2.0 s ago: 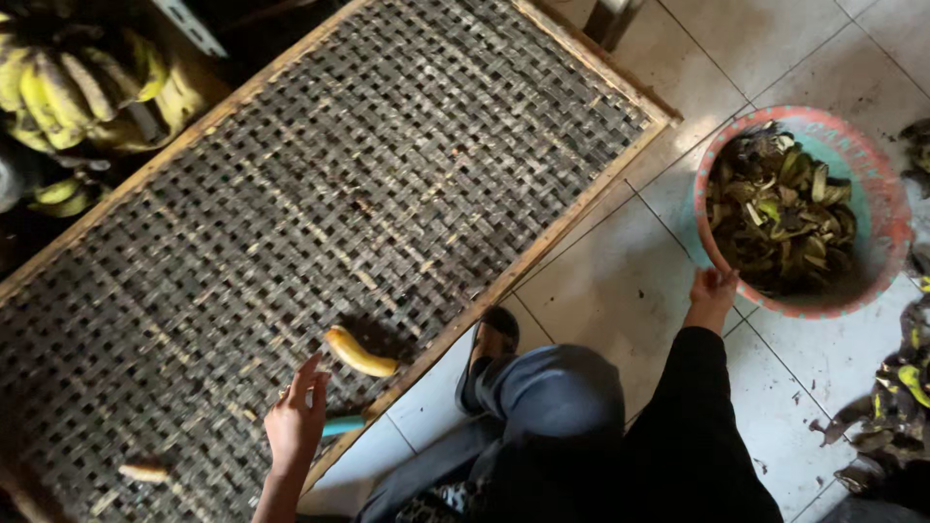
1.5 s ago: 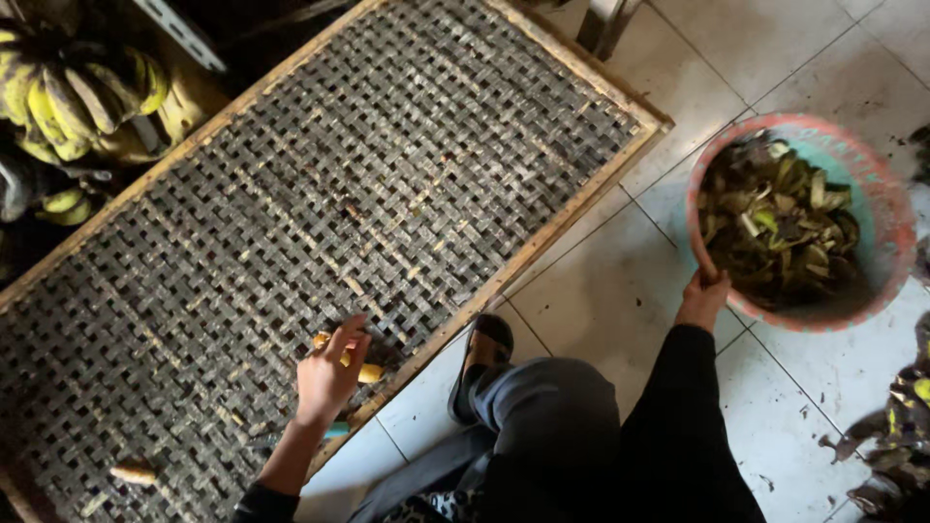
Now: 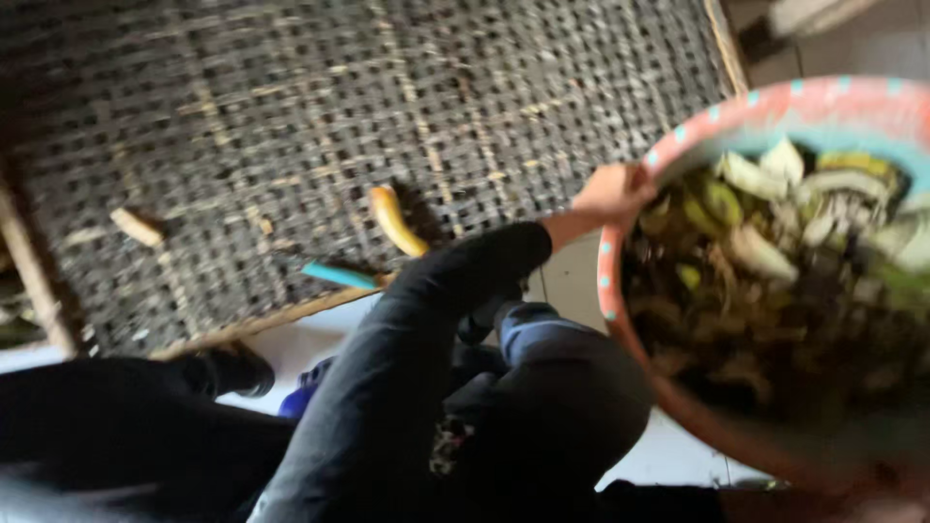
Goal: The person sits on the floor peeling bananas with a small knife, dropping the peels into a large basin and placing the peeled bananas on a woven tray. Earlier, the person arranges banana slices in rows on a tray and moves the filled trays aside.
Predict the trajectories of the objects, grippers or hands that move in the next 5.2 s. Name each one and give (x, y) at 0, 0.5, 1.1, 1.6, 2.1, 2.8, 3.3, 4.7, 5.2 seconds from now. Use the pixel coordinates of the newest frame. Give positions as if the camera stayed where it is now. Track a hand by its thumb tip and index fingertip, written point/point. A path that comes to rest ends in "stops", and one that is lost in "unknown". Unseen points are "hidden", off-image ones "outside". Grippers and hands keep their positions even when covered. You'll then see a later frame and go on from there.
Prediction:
orange and teal basin: (799, 283) outside (172, 48) (157, 49) stops
small knife with teal handle: (334, 275) (334, 275) (334, 275) (336, 274) (350, 274) (334, 238) (369, 178) outside outside
short peeled banana piece: (137, 227) (137, 227) (137, 227) (137, 227) (180, 243) (320, 223) (417, 209) stops
left hand: (659, 190)/(648, 184) (172, 42)/(174, 48) (94, 110)/(117, 130) (244, 225)/(196, 193) (238, 214)/(222, 195) (398, 274)/(401, 254) (322, 265)/(329, 246) (210, 211)/(179, 195) (209, 227)/(192, 232)
right hand: (880, 445)/(887, 445) (534, 42)/(539, 37) (442, 59)/(446, 75) (403, 268)/(412, 239) (406, 278)/(413, 258) (432, 243)/(429, 239) (457, 171)/(456, 160) (279, 19)/(337, 28) outside

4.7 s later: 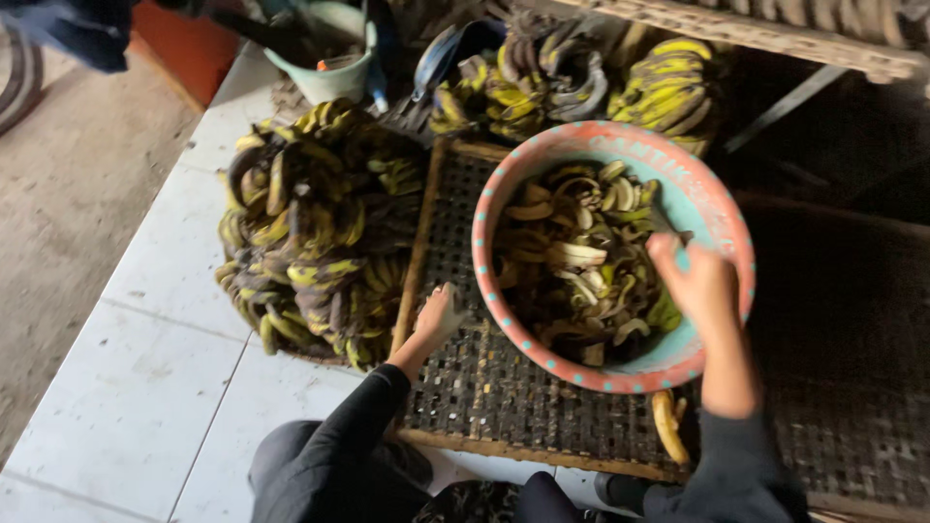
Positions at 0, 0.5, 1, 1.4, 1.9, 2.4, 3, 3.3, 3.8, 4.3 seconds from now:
small knife with teal handle: (674, 247) (731, 134) (744, 137) (755, 139) (767, 141) (874, 428) (590, 434) (605, 446) (642, 431) (633, 413)
bunch of green-yellow bananas: (668, 87) (668, 87) (644, 118) (633, 120) (735, 155) (820, 439) (519, 407) (523, 411) (532, 401) (526, 396)
left hand: (467, 311)/(453, 290) (446, 316)/(425, 310) (438, 339)/(421, 336) (436, 343)/(421, 338) (443, 329)/(430, 320) (459, 316)/(453, 299) (467, 377)/(465, 374) (500, 409)/(475, 392) (573, 463)/(604, 449) (549, 390)/(557, 361)
right hand: (653, 243)/(680, 258) (704, 110)/(704, 112) (677, 70)/(680, 87) (636, 77)/(633, 88) (736, 158)/(749, 165) (807, 434)/(832, 433) (541, 430)/(524, 425) (557, 445)/(531, 433) (585, 436)/(566, 411) (620, 411)/(634, 382)

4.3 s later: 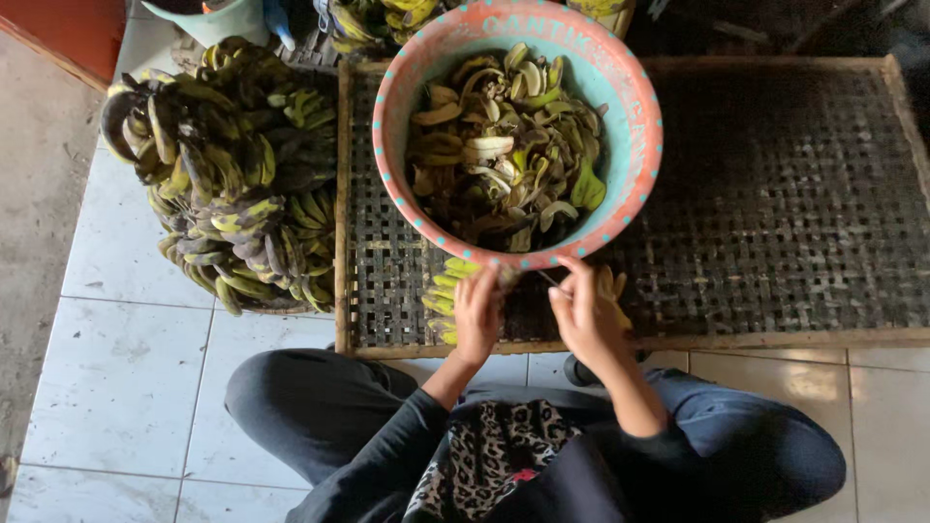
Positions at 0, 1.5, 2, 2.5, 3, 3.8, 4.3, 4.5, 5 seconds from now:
small knife with teal handle: (564, 291) (568, 248) (531, 189) hidden hidden (551, 201) (718, 302) (736, 260) hidden
bunch of green-yellow bananas: (468, 298) (505, 325) (505, 325) (505, 325) (505, 325) (505, 325) (505, 322) (510, 319) (503, 323)
single banana: (487, 272) (475, 263) (485, 189) (493, 199) (498, 205) (513, 181) (711, 279) (706, 289) (715, 284)
left hand: (494, 291)/(493, 260) (502, 272)/(477, 245) (474, 182)/(489, 175) (479, 196)/(497, 185) (489, 192)/(504, 185) (508, 200)/(505, 173) (481, 299)/(463, 289) (525, 323)/(526, 300) (536, 271)/(539, 235)
right hand: (557, 293)/(566, 263) (549, 241)/(545, 227) (500, 189)/(506, 181) (521, 190)/(526, 192) (518, 194)/(521, 194) (530, 203)/(541, 181) (702, 261)/(717, 274) (717, 247)/(729, 252) (589, 259)/(594, 225)

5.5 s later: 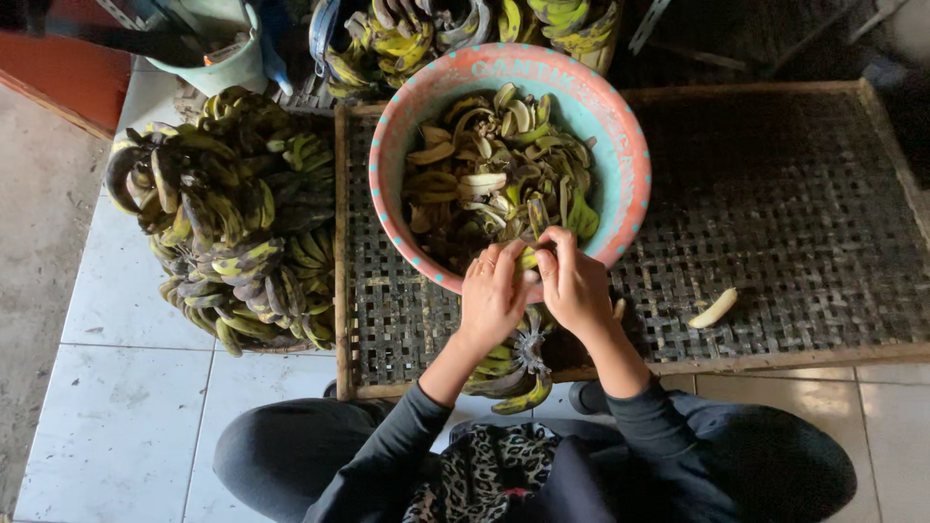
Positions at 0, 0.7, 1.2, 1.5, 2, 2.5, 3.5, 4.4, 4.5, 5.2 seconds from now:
small knife with teal handle: hidden (551, 202) (517, 210) (535, 205) (557, 241) (652, 265) hidden hidden (520, 257) (520, 199)
single banana: (526, 259) (447, 210) (478, 218) (493, 212) (471, 212) (626, 239) (698, 279) stops
single banana: hidden hidden hidden hidden hidden hidden (551, 311) (509, 279) (508, 276) (477, 189)
left hand: (531, 279)/(515, 240) (450, 217)/(433, 187) (465, 218)/(466, 197) (502, 213)/(483, 196) (465, 207)/(473, 188) (533, 316)/(530, 297) (553, 330)/(554, 299) (524, 294)/(508, 251) (513, 283)/(508, 254) (482, 201)/(483, 185)
right hand: (542, 251)/(547, 236) (536, 202)/(548, 189) (504, 224)/(510, 221) (518, 206)/(518, 215) (564, 182)/(546, 192) (618, 254)/(623, 252) (596, 282)/(602, 256) (526, 264)/(534, 261) (533, 252)/(534, 262) (496, 201)/(506, 188)

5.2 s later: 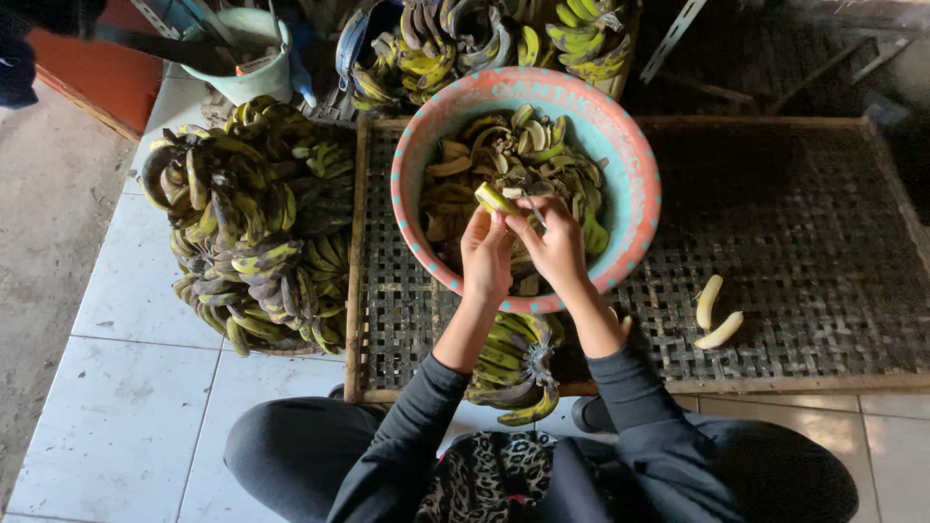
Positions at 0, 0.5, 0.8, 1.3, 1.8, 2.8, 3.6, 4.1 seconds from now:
orange and teal basin: (526, 189) (526, 189) (526, 189) (526, 189) (526, 189) (502, 222) (500, 257) (499, 258)
small knife with teal handle: (536, 215) (526, 230) (549, 263) (548, 218) (732, 300) hidden hidden (532, 266)
bunch of green-yellow bananas: (513, 366) (513, 366) (513, 366) (513, 366) (513, 366) (644, 411) (453, 249) (449, 248)
single banana: (497, 203) (489, 220) (492, 216) (497, 209) (700, 308) stops
left hand: (499, 216)/(500, 200) (487, 221)/(490, 216) (501, 223)/(502, 206) (487, 222)/(493, 200) (547, 332)/(556, 293) (473, 338)/(470, 332) (439, 275)/(415, 255) (431, 258)/(398, 231)
right hand: (513, 216)/(523, 204) (513, 220)/(516, 226) (546, 205)/(539, 218) (530, 220)/(536, 208) (701, 293)/(740, 299) (645, 416)/(658, 398) (464, 245)/(481, 238) (478, 249)/(504, 256)

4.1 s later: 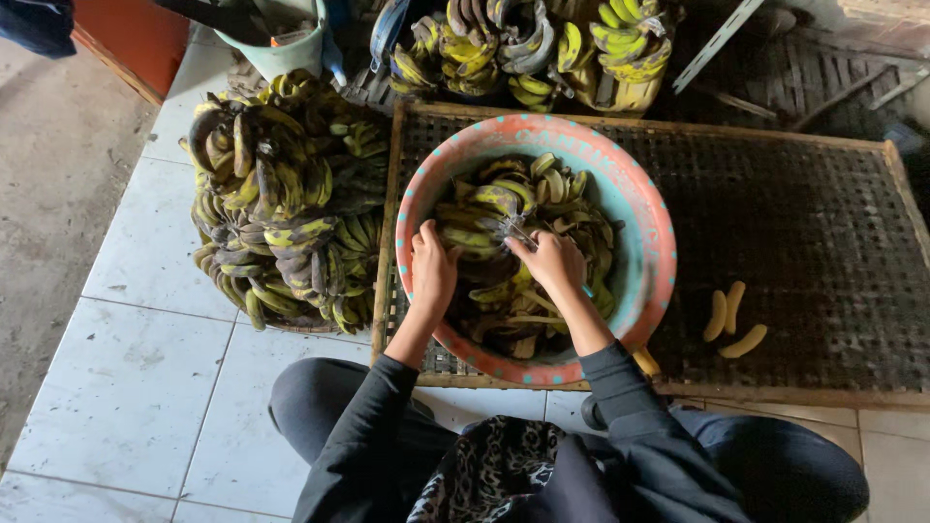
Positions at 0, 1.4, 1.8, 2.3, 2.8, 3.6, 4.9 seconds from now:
small knife with teal handle: (559, 261) (546, 264) (534, 235) (627, 256) (588, 276) (569, 271) (757, 300)
single banana: hidden (529, 256) (529, 252) (507, 241) (544, 266) (529, 257) (727, 331)
left hand: (459, 246)/(429, 216) (529, 266)/(529, 241) (522, 263)/(522, 238) (508, 257)/(487, 230) (531, 255)/(545, 264) (543, 258)/(543, 249) (524, 281)/(547, 280)
right hand: (507, 240)/(531, 249) (546, 270)/(553, 245) (541, 238)/(539, 240) (621, 254)/(633, 259) (564, 265)/(565, 261) (562, 247)/(548, 258) (732, 293)/(754, 310)

